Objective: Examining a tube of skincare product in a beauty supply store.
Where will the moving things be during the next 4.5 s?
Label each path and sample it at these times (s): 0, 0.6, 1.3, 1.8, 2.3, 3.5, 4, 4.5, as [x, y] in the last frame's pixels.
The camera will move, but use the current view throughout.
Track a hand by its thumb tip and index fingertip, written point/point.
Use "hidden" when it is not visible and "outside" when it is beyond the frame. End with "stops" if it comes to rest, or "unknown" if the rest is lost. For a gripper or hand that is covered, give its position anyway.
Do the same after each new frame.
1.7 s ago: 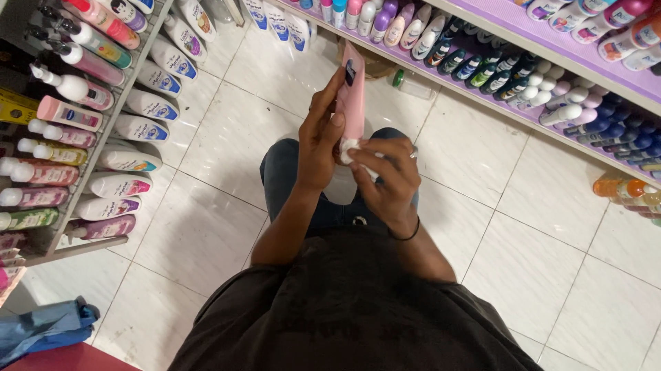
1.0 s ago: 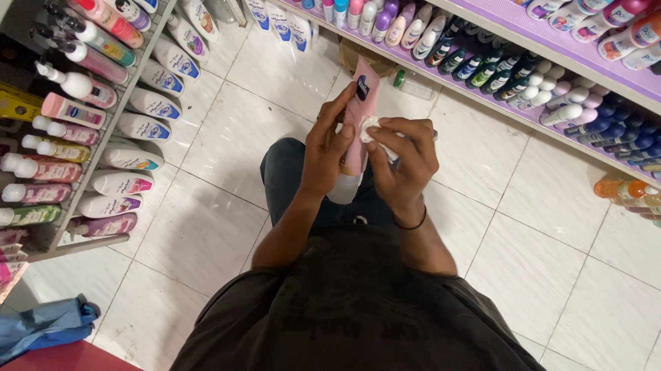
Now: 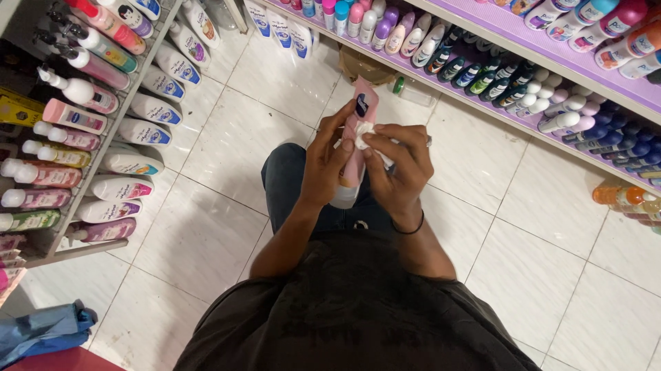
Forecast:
pink Vaseline lotion tube: [354, 144] [353, 150] [361, 156] [361, 151] [346, 125] [350, 120] [351, 122] [371, 153]
crumpled white wipe: [367, 136] [367, 137] [392, 113] [397, 109] [370, 148] [349, 168] [347, 165] [399, 116]
left hand: [354, 143]/[352, 104] [353, 149]/[351, 111] [354, 159]/[367, 121] [338, 149]/[362, 126] [315, 110]/[359, 94] [320, 107]/[345, 81] [335, 116]/[339, 79] [366, 153]/[379, 120]
right hand: [363, 145]/[362, 136] [363, 146]/[362, 136] [385, 116]/[386, 107] [391, 115]/[390, 105] [368, 151]/[367, 143] [348, 173]/[343, 171] [344, 172]/[346, 165] [393, 120]/[396, 109]

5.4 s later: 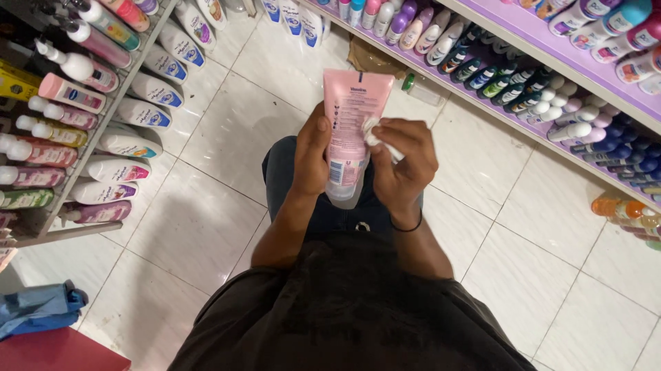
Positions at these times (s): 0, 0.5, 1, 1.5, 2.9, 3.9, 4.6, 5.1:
pink Vaseline lotion tube: [350, 134] [326, 128] [332, 125] [344, 129] [347, 89] hidden hidden hidden
crumpled white wipe: [375, 133] [343, 170] [348, 182] [351, 181] [349, 120] hidden hidden hidden
left hand: [323, 121]/[345, 95] [297, 120]/[309, 88] [306, 118]/[314, 86] [327, 118]/[331, 82] [323, 62]/[337, 40] unknown
right hand: [371, 141]/[374, 130] [342, 175]/[340, 166] [347, 188]/[343, 180] [352, 186]/[348, 179] [352, 130]/[348, 116] unknown

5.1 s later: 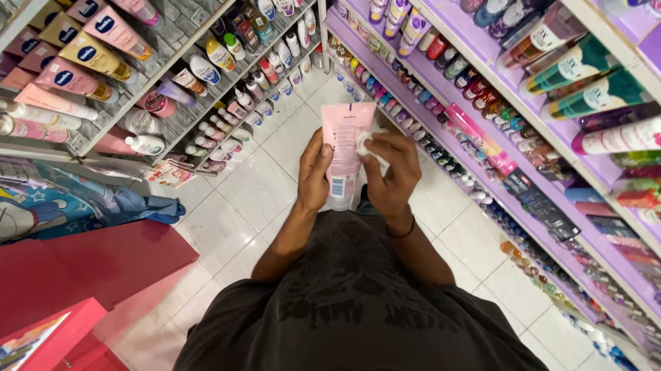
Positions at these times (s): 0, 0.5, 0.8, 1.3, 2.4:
pink Vaseline lotion tube: [345, 153] [376, 79] [376, 67] [366, 84] [209, 88]
crumpled white wipe: [367, 145] [397, 146] [406, 130] [388, 140] [232, 76]
left hand: [327, 150]/[337, 122] [360, 80]/[366, 44] [353, 65]/[350, 33] [365, 87]/[337, 57] [223, 82]/[186, 71]
right hand: [365, 151]/[366, 142] [398, 151]/[395, 143] [402, 139]/[405, 127] [387, 152]/[384, 142] [227, 78]/[221, 73]

